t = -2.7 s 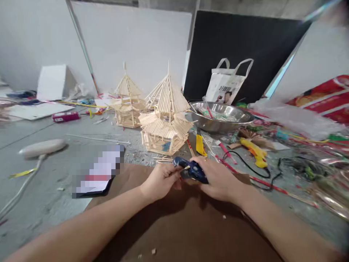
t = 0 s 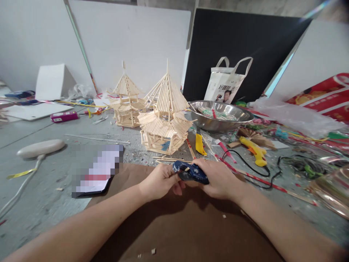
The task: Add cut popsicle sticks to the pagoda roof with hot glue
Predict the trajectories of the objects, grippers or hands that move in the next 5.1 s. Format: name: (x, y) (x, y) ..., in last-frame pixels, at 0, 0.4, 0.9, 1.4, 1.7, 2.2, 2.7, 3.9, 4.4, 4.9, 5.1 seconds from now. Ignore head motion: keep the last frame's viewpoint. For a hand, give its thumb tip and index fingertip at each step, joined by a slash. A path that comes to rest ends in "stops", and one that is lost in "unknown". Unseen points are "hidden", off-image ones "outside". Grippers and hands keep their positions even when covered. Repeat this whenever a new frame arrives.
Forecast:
blue cutting pliers: (196, 173) (196, 173) (196, 171) (196, 171) (196, 171) (198, 171) (197, 167) (213, 160) stops
short wooden stick: (182, 171) (181, 170) (184, 172) (185, 170) (186, 170) (186, 171) (186, 171) (187, 175) (188, 174) (186, 174) (189, 170)
left hand: (188, 173)/(184, 187) (189, 173)/(183, 183) (185, 173)/(184, 185) (178, 172)/(181, 176) (179, 171)/(181, 173) (180, 175)/(181, 172) (187, 175)/(186, 188) (190, 175)/(186, 190) (193, 175)/(188, 187) (189, 176)/(183, 183) (191, 174)/(187, 180)
right hand: (196, 180)/(192, 168) (195, 179)/(192, 168) (198, 180)/(189, 162) (199, 180)/(186, 160) (197, 179)/(185, 160) (199, 181)/(187, 162) (203, 171)/(191, 151) (195, 175)/(190, 176) (198, 164)/(199, 170) (190, 174)/(187, 175) (193, 168)/(191, 171)

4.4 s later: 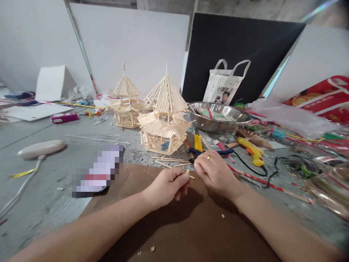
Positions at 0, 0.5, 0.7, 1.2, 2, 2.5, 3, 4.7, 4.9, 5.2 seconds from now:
yellow hot glue gun: (252, 151) (252, 151) (252, 151) (252, 151) (252, 151) (252, 151) (252, 151) hidden (250, 145) (254, 133)
short wooden stick: (187, 172) (185, 173) (188, 169) (169, 117) (171, 110) (171, 109) (170, 110) (169, 112) (166, 112) (165, 111)
left hand: (191, 173)/(187, 186) (188, 175)/(182, 182) (189, 173)/(186, 179) (169, 120)/(171, 124) (171, 112)/(173, 115) (171, 111)/(172, 115) (169, 111)/(170, 115) (170, 113)/(168, 118) (168, 113)/(168, 117) (165, 112)/(166, 116)
right hand: (196, 164)/(197, 169) (189, 173)/(185, 174) (192, 167)/(190, 170) (194, 167)/(190, 155) (190, 176)/(184, 175) stops

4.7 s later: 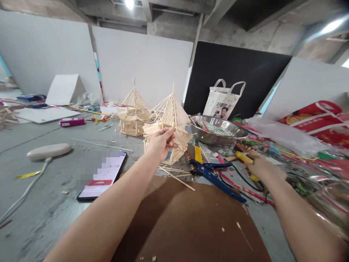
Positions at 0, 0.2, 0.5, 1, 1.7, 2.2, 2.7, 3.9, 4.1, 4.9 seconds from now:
yellow hot glue gun: hidden (247, 160) (249, 149) (223, 120) (197, 122) (194, 122) (195, 121) (202, 122) stops
short wooden stick: (174, 127) (172, 126) (171, 125) (168, 128) (167, 126) (166, 126) (166, 125) (173, 125) stops
left hand: (176, 128)/(174, 131) (174, 127)/(173, 131) (172, 126)/(172, 129) (167, 125)/(166, 130) (165, 124)/(164, 129) (165, 124)/(164, 129) (164, 124)/(164, 129) (175, 126)/(174, 130) stops

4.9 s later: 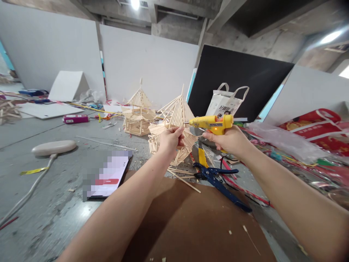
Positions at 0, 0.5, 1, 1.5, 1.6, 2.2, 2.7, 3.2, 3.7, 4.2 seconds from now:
yellow hot glue gun: (214, 124) (214, 123) (213, 123) (213, 123) (214, 124) (218, 125) (219, 126) (225, 127) (261, 158) hidden
left hand: (184, 127)/(182, 131) (184, 127)/(182, 132) (185, 127)/(182, 132) (185, 126)/(182, 132) (185, 126)/(182, 132) (182, 129)/(178, 136) (181, 128)/(175, 136) (183, 129)/(175, 137) (148, 121)/(149, 121) (153, 131)/(151, 127)
right hand: (203, 133)/(206, 134) (203, 132)/(206, 134) (202, 133)/(206, 134) (202, 133)/(206, 134) (202, 133)/(206, 134) (206, 134)/(211, 136) (206, 134)/(211, 136) (213, 135)/(216, 137) (248, 157)/(253, 161) unknown

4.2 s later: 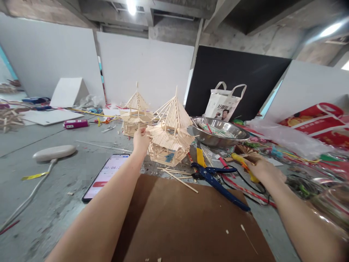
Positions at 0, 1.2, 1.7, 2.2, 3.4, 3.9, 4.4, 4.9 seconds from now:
long wooden stick: (182, 182) (182, 182) (182, 182) (175, 178) hidden (178, 120) stops
left hand: (150, 132)/(147, 129) (139, 128)/(147, 137) (140, 128)/(150, 137) (133, 101)/(137, 99) unknown

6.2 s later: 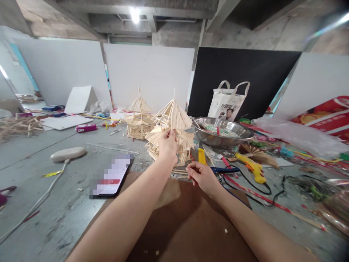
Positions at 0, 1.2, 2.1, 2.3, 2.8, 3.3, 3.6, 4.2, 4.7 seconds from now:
blue cutting pliers: (218, 171) (218, 171) (211, 177) (212, 168) (232, 142) (214, 150) (204, 157) (190, 167) (189, 169)
long wooden stick: (172, 121) (171, 121) (186, 155) (184, 158) (187, 156) (192, 162) (184, 148) (189, 155) (188, 155)
left hand: (173, 130)/(176, 133) (173, 130)/(177, 132) (181, 163)/(184, 168) (180, 167)/(182, 172) (181, 167)/(184, 171) (184, 169)/(186, 176) (176, 159)/(180, 164) (179, 165)/(179, 174) (179, 165)/(181, 172)
right hand: (186, 167)/(187, 172) (188, 167)/(189, 170) (214, 184)/(217, 182) (220, 175)/(220, 173) (232, 160)/(230, 157) (218, 167)/(210, 158) (208, 169)/(202, 162) (199, 179)/(187, 165) (198, 180)/(189, 170)

